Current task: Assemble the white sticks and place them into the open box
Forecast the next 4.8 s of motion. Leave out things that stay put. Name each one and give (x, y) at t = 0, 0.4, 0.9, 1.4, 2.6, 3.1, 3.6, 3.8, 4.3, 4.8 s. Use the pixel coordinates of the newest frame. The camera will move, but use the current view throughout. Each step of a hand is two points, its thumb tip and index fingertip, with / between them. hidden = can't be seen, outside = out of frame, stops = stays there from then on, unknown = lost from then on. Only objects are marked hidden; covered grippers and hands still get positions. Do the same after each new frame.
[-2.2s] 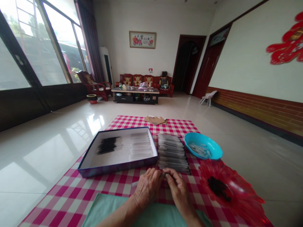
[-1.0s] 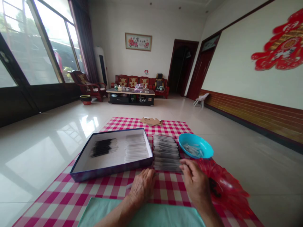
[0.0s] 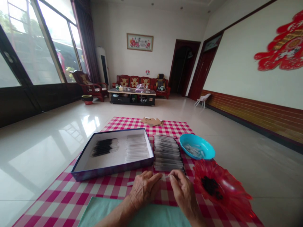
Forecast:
translucent white pen barrel: (144, 181) (141, 180) (138, 181) (135, 182) hidden (120, 157) (162, 177) (162, 181) (151, 178) (153, 177)
thin black-tipped pen refill: (165, 177) (161, 176) (161, 176) (159, 177) hidden hidden hidden hidden hidden hidden
left hand: (159, 180)/(162, 178) (156, 180)/(158, 181) (154, 182)/(160, 177) (155, 180)/(156, 181) unknown
right hand: (171, 175)/(169, 177) (168, 179)/(163, 171) (166, 177)/(162, 173) (165, 180)/(162, 175) (163, 181)/(158, 171) (163, 181)/(159, 172) unknown

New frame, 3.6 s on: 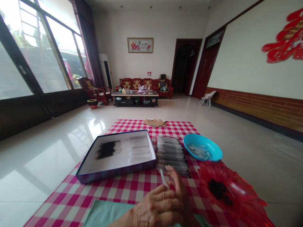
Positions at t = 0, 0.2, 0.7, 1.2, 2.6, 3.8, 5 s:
translucent white pen barrel: (164, 180) (164, 184) (153, 181) (156, 180) (160, 182) (164, 185) (165, 188)
short white pen grip sleeve: hidden hidden (166, 179) (166, 178) (171, 176) stops
left hand: (177, 220)/(187, 221) (170, 216)/(181, 221) (145, 182)/(146, 183) (159, 181)/(160, 180) (163, 182)/(167, 184) (168, 183)/(164, 196) (169, 186)/(170, 196)

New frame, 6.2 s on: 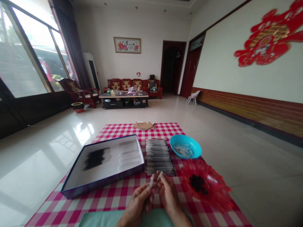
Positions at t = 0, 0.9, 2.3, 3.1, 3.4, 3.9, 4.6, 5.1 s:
translucent white pen barrel: (150, 186) (148, 183) (129, 147) hidden hidden hidden hidden hidden
short white pen grip sleeve: (160, 176) (180, 147) hidden hidden hidden hidden hidden hidden
translucent white pen barrel: hidden hidden (160, 174) (156, 181) (154, 182) (153, 178) (140, 191) (139, 189)
translucent pen with black tip: hidden hidden (161, 172) (160, 177) stops
left hand: (152, 186)/(156, 190) (149, 186)/(152, 182) (133, 147)/(135, 144) (150, 186)/(154, 185) (148, 185)/(153, 178) (141, 179)/(143, 176) (151, 187)/(153, 189) (149, 186)/(151, 189)
right hand: (163, 174)/(159, 172) (181, 146)/(181, 144) (159, 184)/(154, 179) (163, 184)/(159, 180) (161, 184)/(158, 181) (162, 180)/(163, 174) (157, 181)/(155, 180) (155, 182)/(154, 182)

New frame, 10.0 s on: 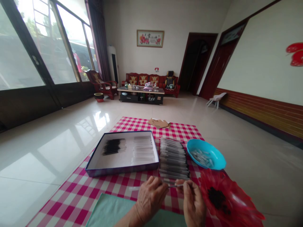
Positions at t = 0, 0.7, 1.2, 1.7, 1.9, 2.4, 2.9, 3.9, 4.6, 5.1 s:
translucent white pen barrel: (145, 187) (103, 152) (103, 149) (106, 149) (138, 164) (162, 176) (162, 183) (160, 187) stops
thin black-tipped pen refill: (171, 185) (114, 148) (115, 145) (117, 141) hidden hidden hidden hidden hidden hidden
left hand: (166, 188)/(167, 190) (118, 151)/(117, 155) (118, 153)/(117, 149) (121, 149)/(121, 151) (147, 164)/(152, 165) (152, 170)/(151, 169) (162, 185)/(166, 185) (164, 187)/(165, 191) (163, 185)/(167, 183) (165, 186)/(168, 192)
right hand: (186, 184)/(185, 183) (173, 185)/(168, 182) (172, 185)/(166, 183) (170, 186)/(166, 184) (171, 185)/(166, 183) (178, 183)/(174, 179) (178, 181)/(174, 181) (174, 182)/(172, 178) (172, 179)/(170, 182) (175, 182)/(171, 179)

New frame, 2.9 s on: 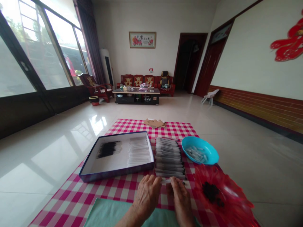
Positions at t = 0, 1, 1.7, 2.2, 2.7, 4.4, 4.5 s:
translucent white pen barrel: (157, 182) (155, 186) (156, 184) (156, 185) (159, 188) (160, 191) (161, 186)
left hand: (158, 184)/(161, 184) (159, 186)/(160, 190) (158, 183)/(163, 181) (161, 185)/(163, 191) (163, 186)/(163, 196) stops

